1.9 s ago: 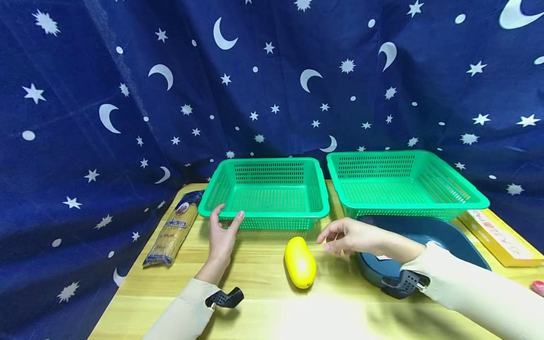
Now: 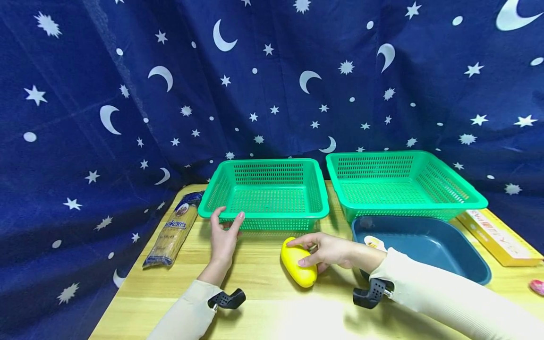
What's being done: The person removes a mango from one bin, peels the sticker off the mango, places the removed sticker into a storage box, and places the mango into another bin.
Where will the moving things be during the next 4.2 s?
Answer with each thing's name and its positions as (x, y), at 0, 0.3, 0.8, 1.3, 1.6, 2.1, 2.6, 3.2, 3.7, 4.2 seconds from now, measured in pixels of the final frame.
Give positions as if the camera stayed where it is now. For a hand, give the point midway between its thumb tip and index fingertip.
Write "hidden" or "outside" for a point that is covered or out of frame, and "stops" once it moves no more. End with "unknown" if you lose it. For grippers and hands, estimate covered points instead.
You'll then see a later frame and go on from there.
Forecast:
yellow mango: (298, 263) (298, 262) (299, 261) (300, 258) (300, 256) (300, 243) (299, 213) (290, 182) (285, 174) (278, 172)
right hand: (298, 259) (298, 260) (300, 258) (301, 255) (302, 253) (303, 237) (301, 206) (292, 174) (286, 167) (278, 165)

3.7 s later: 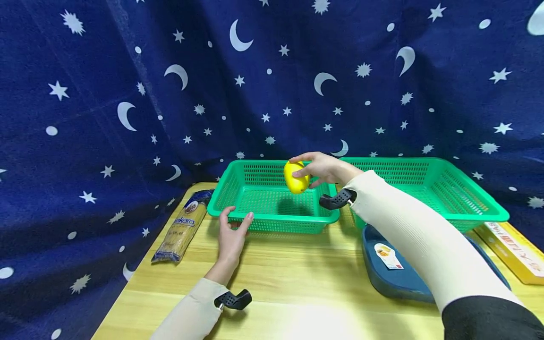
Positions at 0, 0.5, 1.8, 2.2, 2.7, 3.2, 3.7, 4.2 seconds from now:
yellow mango: (296, 177) (288, 174) (283, 180) (283, 182) (282, 187) (281, 189) (279, 192) (278, 195)
right hand: (297, 169) (290, 167) (285, 174) (284, 176) (284, 180) (283, 182) stops

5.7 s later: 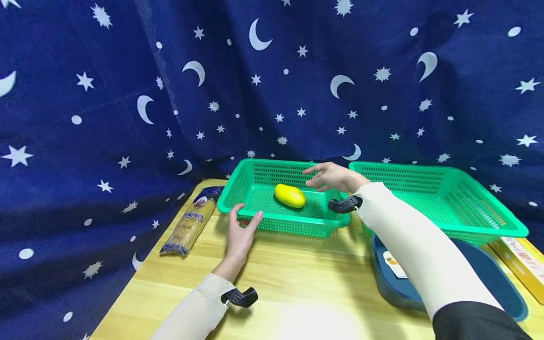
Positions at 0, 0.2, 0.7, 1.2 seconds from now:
right hand: (312, 179) (317, 178) (326, 183) (351, 197)

